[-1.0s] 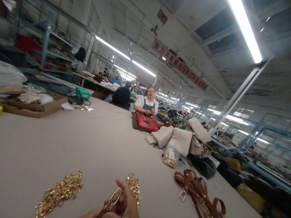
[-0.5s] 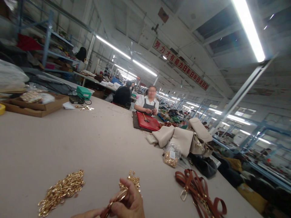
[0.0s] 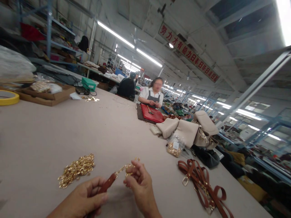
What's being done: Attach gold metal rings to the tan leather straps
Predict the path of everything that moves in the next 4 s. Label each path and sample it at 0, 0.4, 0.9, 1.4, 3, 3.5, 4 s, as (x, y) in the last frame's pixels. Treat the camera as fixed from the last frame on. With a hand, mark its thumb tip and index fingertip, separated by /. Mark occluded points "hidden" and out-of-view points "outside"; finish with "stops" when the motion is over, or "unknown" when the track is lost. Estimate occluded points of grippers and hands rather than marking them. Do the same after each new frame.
tan leather loop strap with gold ring: (104, 189) (81, 212) (89, 206) (99, 187) (113, 188) stops
left hand: (113, 196)/(112, 191) (106, 178)/(103, 173) (106, 177)/(110, 173) (108, 181)/(113, 177) (115, 192)/(112, 201) unknown
right hand: (125, 179)/(131, 164) (130, 183)/(126, 184) (129, 185)/(126, 188) (124, 183)/(122, 186) (115, 191)/(118, 185) unknown

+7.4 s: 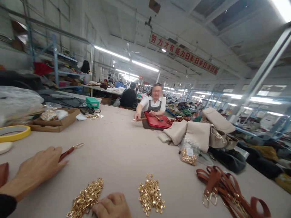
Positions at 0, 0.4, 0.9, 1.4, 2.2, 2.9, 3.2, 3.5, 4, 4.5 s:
tan leather loop strap with gold ring: hidden hidden hidden (80, 162) (67, 172) stops
tan leather loop strap with gold ring: (141, 119) (141, 119) (141, 119) (137, 132) (113, 163) outside stops

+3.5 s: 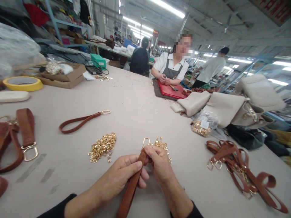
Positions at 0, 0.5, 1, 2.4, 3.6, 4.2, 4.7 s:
tan leather loop strap with gold ring: (132, 183) (131, 183) (131, 182) (128, 186) (134, 166) (130, 180) (129, 180)
left hand: (148, 163)/(148, 170) (145, 161)/(148, 168) (144, 160)/(149, 165) (148, 162)/(141, 167) (140, 166)/(144, 149) (145, 160)/(149, 163) (145, 159)/(150, 163)
right hand: (145, 146)/(143, 158) (145, 145)/(143, 157) (147, 144)/(143, 154) (150, 144)/(146, 145) (151, 143)/(150, 150) stops

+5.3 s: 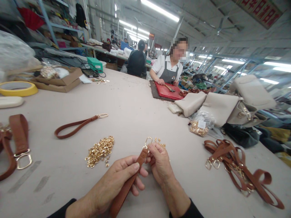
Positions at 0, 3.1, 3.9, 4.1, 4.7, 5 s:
tan leather loop strap with gold ring: (77, 127) (77, 127) (85, 120) (85, 117) (117, 179) (117, 181)
left hand: (143, 163)/(147, 165) (146, 199)/(147, 194) (85, 119)/(88, 122) (94, 118)/(95, 121) (133, 165)/(139, 154) (133, 168)/(140, 157)
right hand: (148, 144)/(148, 152) (100, 116)/(96, 114) unknown

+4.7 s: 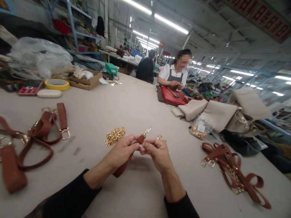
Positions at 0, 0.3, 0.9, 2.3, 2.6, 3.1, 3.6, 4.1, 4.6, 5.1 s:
tan leather loop strap with gold ring: (129, 155) (128, 156) (133, 147) hidden (128, 163) (128, 167) (135, 156) (132, 153) (129, 164) (131, 164)
left hand: (142, 144)/(146, 139) (142, 147)/(147, 142) (139, 148)/(143, 145) unknown
right hand: (145, 144)/(146, 142) (143, 145)/(143, 145) (137, 149)/(143, 147) (171, 160)/(164, 155) (170, 159)/(164, 156) (170, 156)/(166, 156) (172, 155)/(167, 156) (148, 152)/(146, 154) (145, 150)/(143, 151) (146, 151)/(143, 152)

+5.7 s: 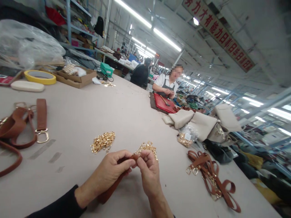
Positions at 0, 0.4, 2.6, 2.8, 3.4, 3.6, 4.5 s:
tan leather loop strap with gold ring: (119, 178) (125, 162) (192, 190) stops
tan leather loop strap with gold ring: hidden hidden hidden (95, 160) (106, 177) (104, 180) (108, 180)
right hand: (138, 160)/(139, 157) (133, 163)/(125, 159) (107, 155)/(107, 153) (128, 151)/(126, 151) (127, 155)/(127, 154) (125, 156)/(125, 157) (140, 154)/(143, 151)

